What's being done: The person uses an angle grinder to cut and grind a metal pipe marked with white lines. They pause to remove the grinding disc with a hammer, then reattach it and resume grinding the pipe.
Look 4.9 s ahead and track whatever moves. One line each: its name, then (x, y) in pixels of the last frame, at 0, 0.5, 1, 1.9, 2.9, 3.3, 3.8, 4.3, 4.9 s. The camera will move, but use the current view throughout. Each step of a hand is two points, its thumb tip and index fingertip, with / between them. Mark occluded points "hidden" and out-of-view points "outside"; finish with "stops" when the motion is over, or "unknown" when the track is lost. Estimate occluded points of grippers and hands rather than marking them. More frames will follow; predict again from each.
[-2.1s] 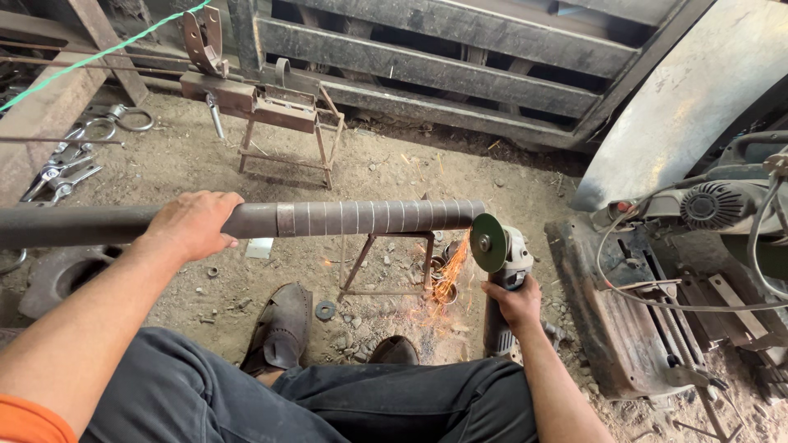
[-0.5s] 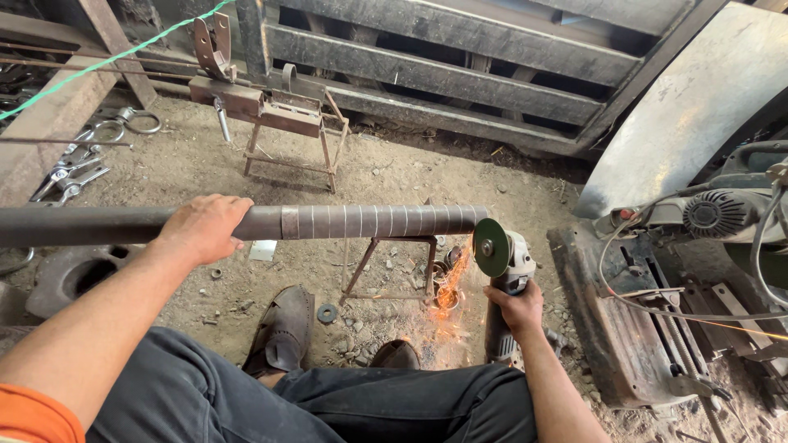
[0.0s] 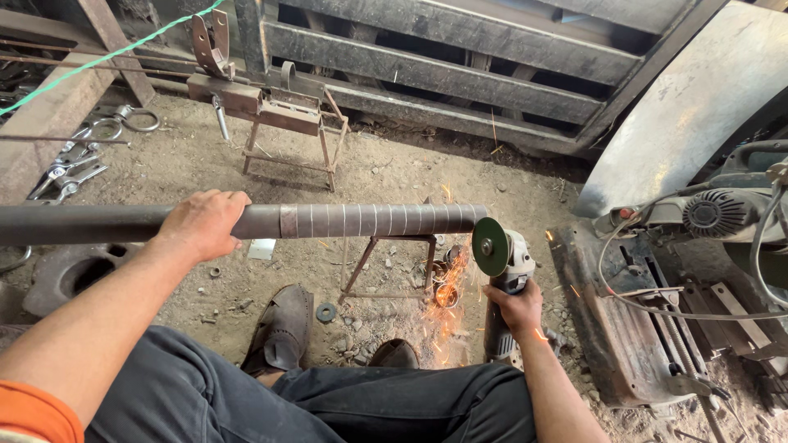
left hand: (239, 243)/(238, 209) (240, 244)/(240, 205) (243, 243)/(248, 199) (245, 246)/(246, 203) (249, 243)/(255, 194) stops

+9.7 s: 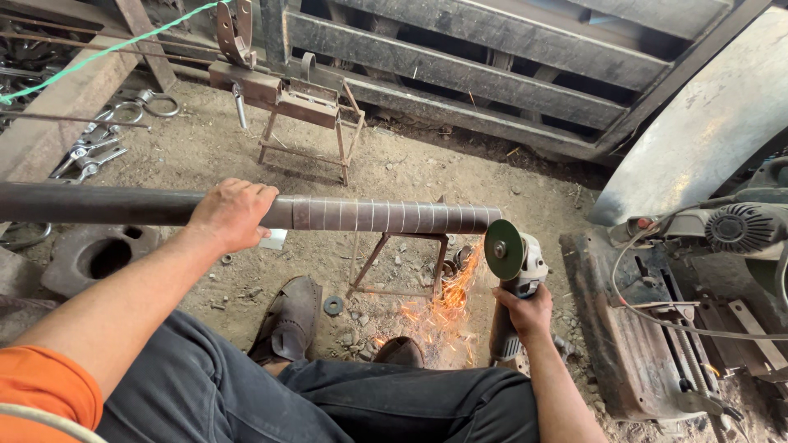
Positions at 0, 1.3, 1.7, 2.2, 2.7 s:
long metal pipe with white lines: (255, 210) (232, 214) (249, 214) (246, 213) (267, 212)
left hand: (268, 237)/(266, 199) (284, 237)/(286, 203) (280, 237)/(287, 192) stops

